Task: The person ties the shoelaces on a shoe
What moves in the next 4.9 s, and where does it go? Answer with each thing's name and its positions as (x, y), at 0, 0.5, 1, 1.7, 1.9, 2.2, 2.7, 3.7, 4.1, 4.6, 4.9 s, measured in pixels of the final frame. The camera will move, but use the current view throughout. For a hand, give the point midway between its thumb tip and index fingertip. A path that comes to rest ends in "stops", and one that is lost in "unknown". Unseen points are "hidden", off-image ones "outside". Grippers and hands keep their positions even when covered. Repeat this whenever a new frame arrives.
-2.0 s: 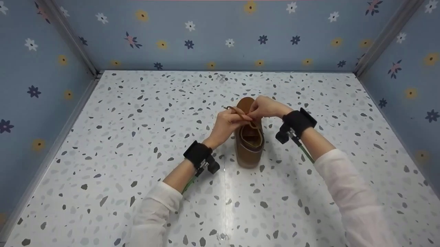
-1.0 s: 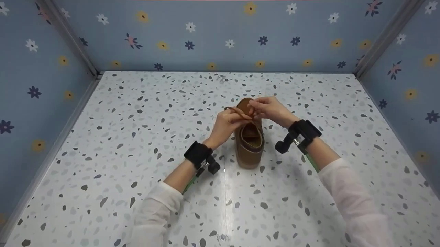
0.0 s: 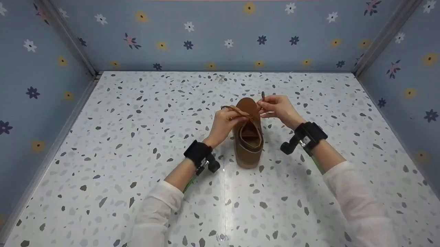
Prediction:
right hand: (257, 101) (261, 100) (268, 103) (276, 104) (278, 103) (281, 104) (284, 105) (290, 107) (292, 107) (294, 107) (296, 107)

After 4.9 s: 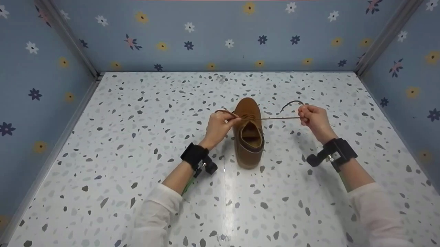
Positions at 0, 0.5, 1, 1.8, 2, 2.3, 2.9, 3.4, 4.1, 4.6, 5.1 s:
right hand: (297, 107) (299, 106) (300, 105) (302, 105) (302, 105) (302, 106) (301, 106) (297, 107) (294, 108) (292, 98) (277, 84)

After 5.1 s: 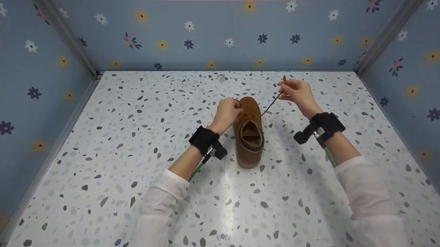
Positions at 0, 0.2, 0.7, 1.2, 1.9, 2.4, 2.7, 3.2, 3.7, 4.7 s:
right hand: (277, 83) (269, 78) (264, 70) (248, 66) (232, 69) (220, 75) (217, 78) (214, 80) (218, 80) (241, 94)

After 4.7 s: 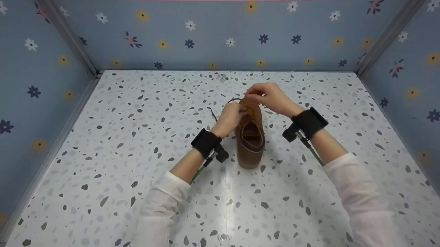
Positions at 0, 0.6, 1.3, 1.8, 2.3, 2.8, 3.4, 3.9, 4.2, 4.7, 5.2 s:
left hand: (240, 112) (242, 109) (242, 111) (234, 104) (230, 105) (229, 110) (228, 108) (229, 110) (229, 111) (229, 118) (224, 124)
right hand: (242, 95) (244, 107) (240, 109) (242, 110) (242, 110) (242, 108) (243, 107) (244, 106) stops

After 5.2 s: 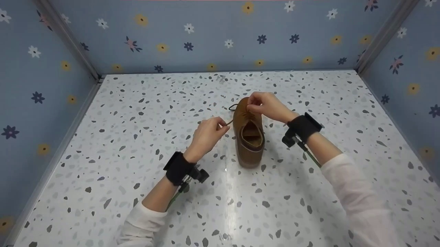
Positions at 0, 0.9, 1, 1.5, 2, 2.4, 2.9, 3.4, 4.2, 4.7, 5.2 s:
brown shoelace: (246, 115) (248, 118) (249, 118) (250, 119) (250, 119) (252, 121) (254, 122) (252, 120) stops
left hand: (223, 125) (249, 139) (251, 140) (258, 141) (265, 144) (276, 158) (248, 124) (242, 112) (243, 110) stops

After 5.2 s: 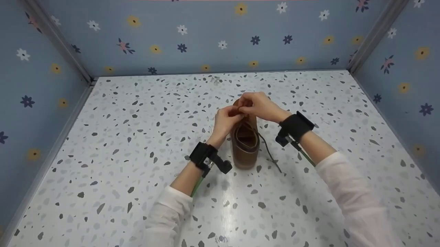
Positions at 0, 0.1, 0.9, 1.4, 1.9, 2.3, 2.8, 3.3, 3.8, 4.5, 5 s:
right hand: (234, 106) (234, 106) (234, 104) (246, 95) (256, 100) (258, 111) (253, 123) (252, 129) (252, 128) (250, 122) (247, 116)

